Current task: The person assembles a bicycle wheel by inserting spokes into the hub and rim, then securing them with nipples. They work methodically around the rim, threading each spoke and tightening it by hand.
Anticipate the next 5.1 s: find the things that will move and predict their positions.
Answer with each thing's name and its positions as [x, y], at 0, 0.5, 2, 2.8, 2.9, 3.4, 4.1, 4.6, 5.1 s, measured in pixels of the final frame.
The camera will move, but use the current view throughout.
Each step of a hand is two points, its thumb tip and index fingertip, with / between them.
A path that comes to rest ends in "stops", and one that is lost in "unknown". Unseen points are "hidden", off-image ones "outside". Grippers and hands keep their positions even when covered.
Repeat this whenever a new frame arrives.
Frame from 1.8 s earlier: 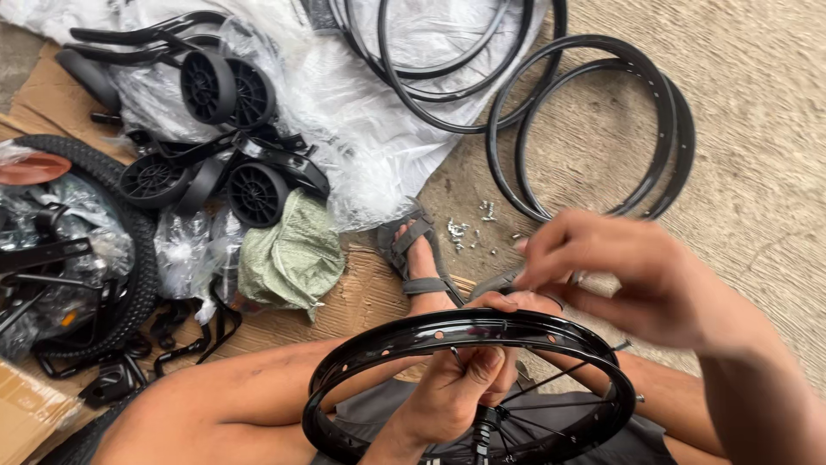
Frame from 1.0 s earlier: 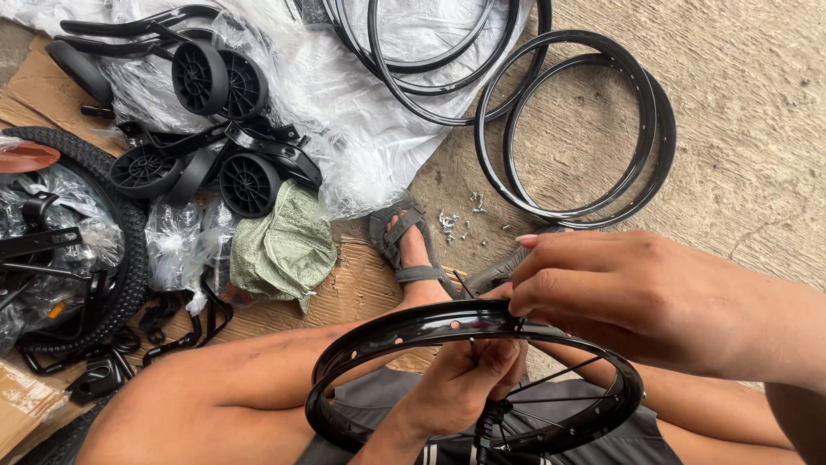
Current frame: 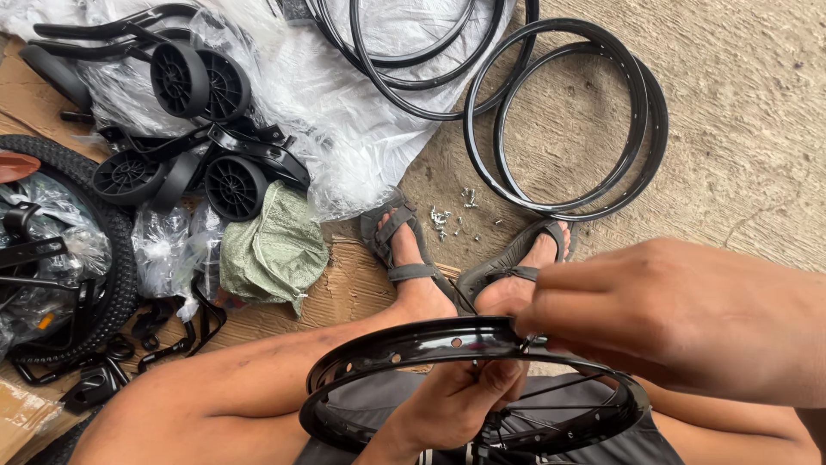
black bicycle wheel with hub and spokes: [475, 398] [481, 399] [487, 369] [482, 326] [485, 325] [488, 322] [493, 326] [481, 322] [480, 326]
left hand: [512, 364]/[506, 394] [523, 368]/[513, 400] [536, 308]/[524, 336] [486, 247]/[509, 251] [487, 245]/[508, 248] [493, 240]/[514, 251] [492, 277]/[506, 284] [484, 279]/[505, 303] [488, 288]/[508, 308]
right hand: [568, 363]/[520, 325] [560, 362]/[521, 310] [577, 306]/[561, 264] [565, 271]/[577, 270] [514, 320]/[521, 305] [496, 301]/[501, 293] [495, 296]/[500, 289] [502, 206]/[493, 196] [469, 236]/[450, 208]

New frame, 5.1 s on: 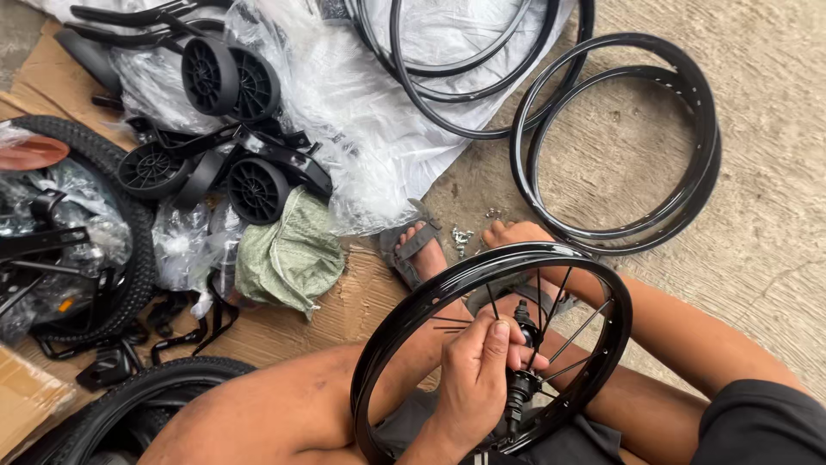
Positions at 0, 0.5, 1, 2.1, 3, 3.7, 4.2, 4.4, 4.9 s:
black bicycle wheel with hub and spokes: [492, 359] [498, 358] [482, 347] [483, 342] [485, 340] [489, 341] [488, 327] stops
left hand: [504, 322]/[522, 343] [514, 318]/[531, 324] [492, 293]/[509, 295] [488, 282]/[505, 281] [496, 281]/[510, 281] [502, 280]/[515, 279] [509, 280]/[524, 278] [511, 279]/[525, 279] [513, 273]/[526, 275]
right hand: [489, 256]/[472, 224] [507, 189]/[502, 180] [469, 246]/[454, 240] [463, 246]/[451, 231] [480, 231]/[471, 218] [485, 234]/[471, 215] [523, 204]/[508, 177] [542, 210]/[554, 196] [524, 254]/[516, 233]

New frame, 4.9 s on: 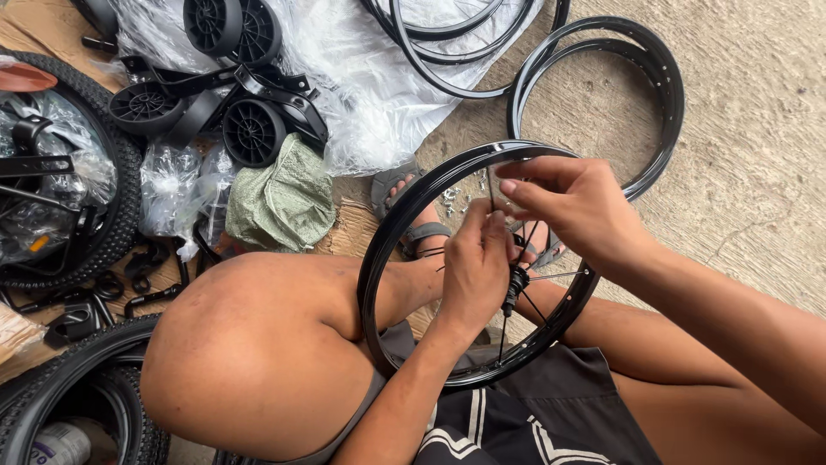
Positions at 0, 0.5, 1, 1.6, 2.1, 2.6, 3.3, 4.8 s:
black bicycle wheel with hub and spokes: [484, 266] [488, 267] [477, 266] [480, 278] [453, 295] [452, 295] [482, 286] [483, 269]
small silver spoke nipple: hidden hidden hidden hidden hidden hidden [594, 185] [534, 223]
left hand: [502, 209]/[514, 215] [509, 223]/[518, 226] [489, 227]/[500, 229] [480, 248]/[493, 252] [453, 257]/[469, 258] [454, 256]/[469, 256] [493, 250]/[503, 246] [528, 264]/[524, 244]
right hand: [513, 187]/[505, 174] [497, 308]/[494, 296] [467, 289]/[468, 287] [460, 282]/[461, 289] [569, 233]/[569, 223] [555, 219]/[549, 202] [598, 188]/[590, 174] [552, 228]/[535, 218]

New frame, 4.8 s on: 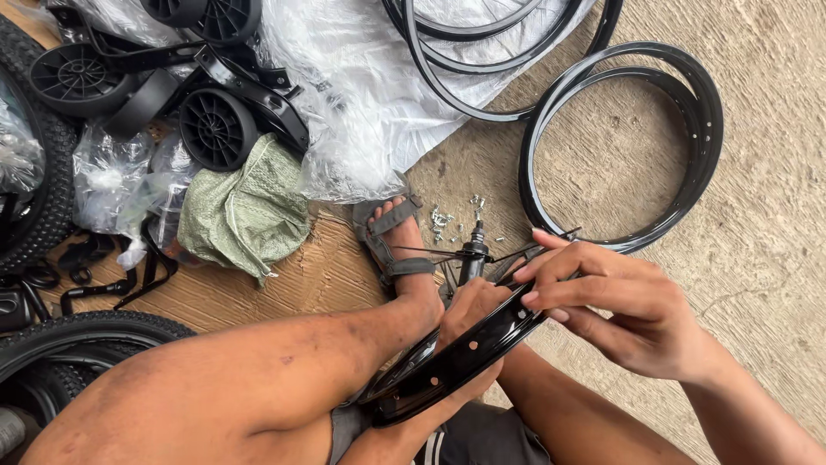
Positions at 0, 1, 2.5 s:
black bicycle wheel with hub and spokes: [462, 329] [474, 348] [477, 348]
small silver spoke nipple: [527, 307] [532, 353] [538, 351]
left hand: [511, 316]/[511, 296] [527, 374]/[534, 343] [528, 367]/[552, 336]
right hand: [545, 316]/[529, 305] [554, 374]/[544, 353] [573, 382]/[547, 354]

